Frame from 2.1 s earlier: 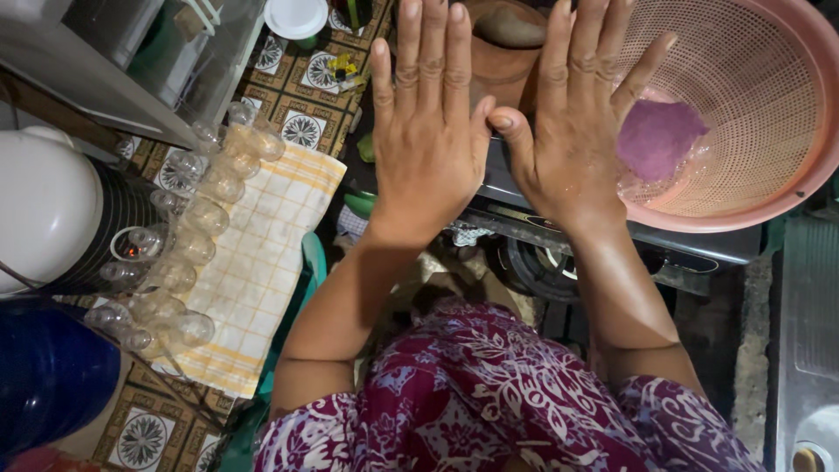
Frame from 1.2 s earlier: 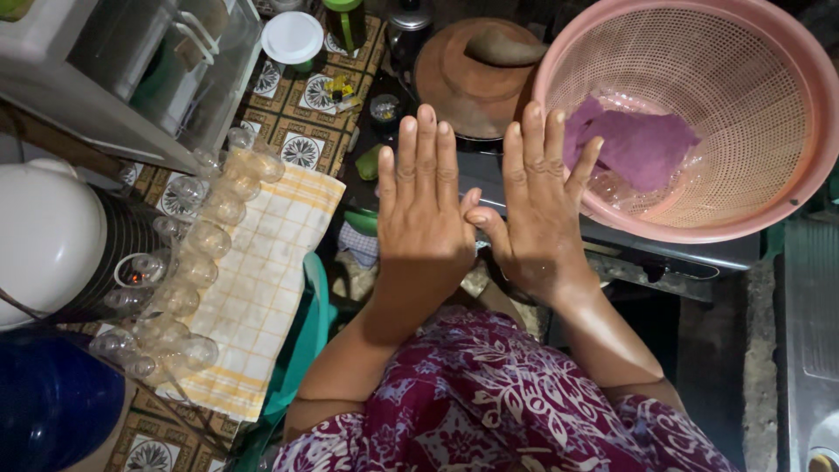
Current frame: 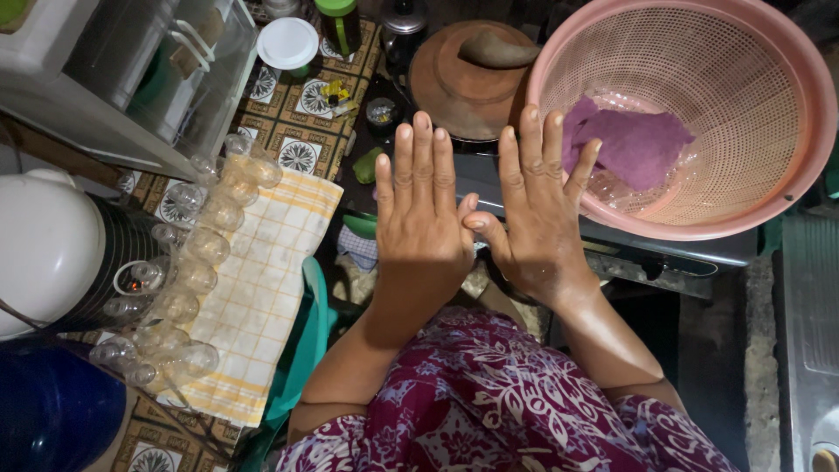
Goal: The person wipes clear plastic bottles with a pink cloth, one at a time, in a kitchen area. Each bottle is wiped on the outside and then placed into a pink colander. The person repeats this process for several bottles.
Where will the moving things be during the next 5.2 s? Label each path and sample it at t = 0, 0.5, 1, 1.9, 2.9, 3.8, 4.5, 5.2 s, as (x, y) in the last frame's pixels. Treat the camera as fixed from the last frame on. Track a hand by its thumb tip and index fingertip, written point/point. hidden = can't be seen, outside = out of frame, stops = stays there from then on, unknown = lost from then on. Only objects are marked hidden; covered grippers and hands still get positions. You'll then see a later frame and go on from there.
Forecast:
pink-purple cloth: (632, 146) (632, 146) (632, 146) (606, 140) (550, 151) (325, 239) (268, 258) (267, 252)
clear plastic bottle: (184, 274) (184, 274) (184, 274) (184, 274) (184, 274) (184, 274) (162, 290) (136, 309)
left hand: (472, 195)/(436, 129) (461, 209)/(430, 154) (463, 209)/(434, 158) (500, 218)/(479, 159) (506, 206)/(475, 158) (361, 214)/(358, 206) (139, 270)/(121, 269) (129, 286)/(105, 282)
right hand: (471, 214)/(512, 129) (457, 219)/(489, 151) (459, 221)/(488, 158) (597, 147)/(621, 110) (580, 144)/(587, 122) (347, 259)/(340, 210) (307, 284)/(285, 234) (304, 271)/(284, 224)

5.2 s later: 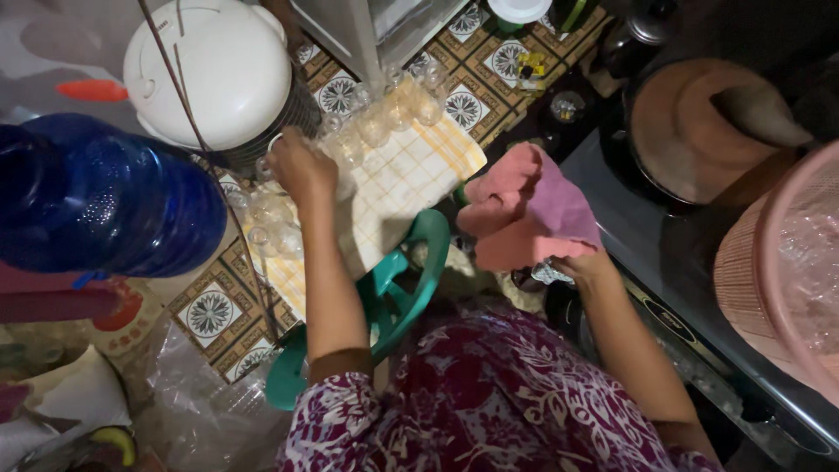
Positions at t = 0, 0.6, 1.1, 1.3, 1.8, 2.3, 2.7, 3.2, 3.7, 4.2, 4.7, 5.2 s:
pink-purple cloth: (530, 210) (682, 179) (564, 223) (560, 218) (555, 244) (610, 203) (648, 204) (722, 239) (824, 325) outside outside outside
clear plastic bottle: (299, 168) (483, 169) (503, 203) (510, 207) (530, 218) (550, 186) (578, 197) (638, 221) (720, 273) (745, 341) (767, 360) (775, 367)
left hand: (316, 150)/(302, 135) (433, 126)/(445, 121) (506, 158)/(511, 146) (519, 173)/(520, 157) (523, 164)/(527, 147) (563, 200)/(559, 171) (602, 202)/(589, 170) (666, 222)/(669, 204) (754, 260)/(755, 249) (813, 343)/(813, 321) outside outside
right hand: (494, 229)/(501, 176) (587, 207)/(606, 159) (548, 261)/(562, 220) (541, 251)/(560, 207) (574, 232)/(540, 215) (587, 229)/(608, 188) (641, 218)/(624, 201) (692, 252)/(684, 233) (795, 317)/(768, 298) outside/(825, 360) outside/(837, 375) outside

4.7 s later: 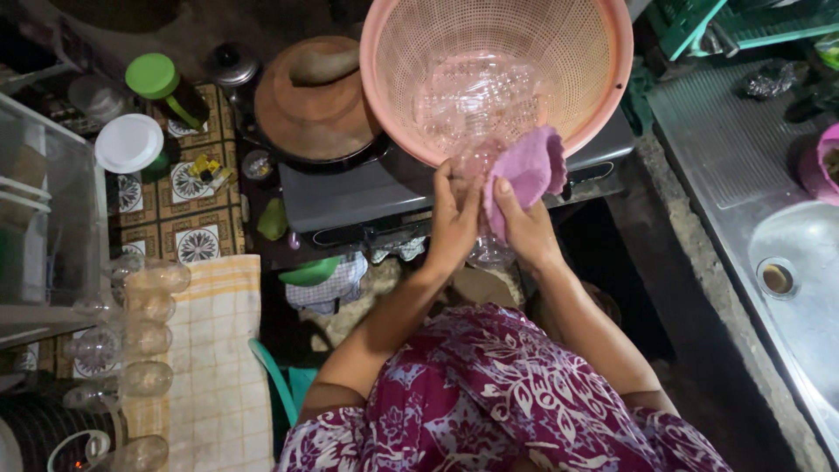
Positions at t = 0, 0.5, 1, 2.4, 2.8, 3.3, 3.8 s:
pink-purple cloth: (527, 174) (525, 174) (533, 154) (650, 201) (694, 154) (678, 156) (645, 210)
clear plastic bottle: (482, 197) (488, 194) (499, 206) (627, 177) (622, 225) (623, 207) (607, 184)
left hand: (479, 182)/(462, 158) (479, 172)/(476, 149) (498, 175)/(493, 134) (611, 156)/(620, 160) (615, 173)/(631, 171) (642, 216)/(615, 161) (608, 172)/(603, 160)
right hand: (502, 184)/(491, 178) (500, 185)/(503, 164) (513, 158)/(512, 134) (608, 206)/(639, 179) (684, 161)/(677, 119) (711, 139)/(680, 131) (616, 208)/(641, 180)

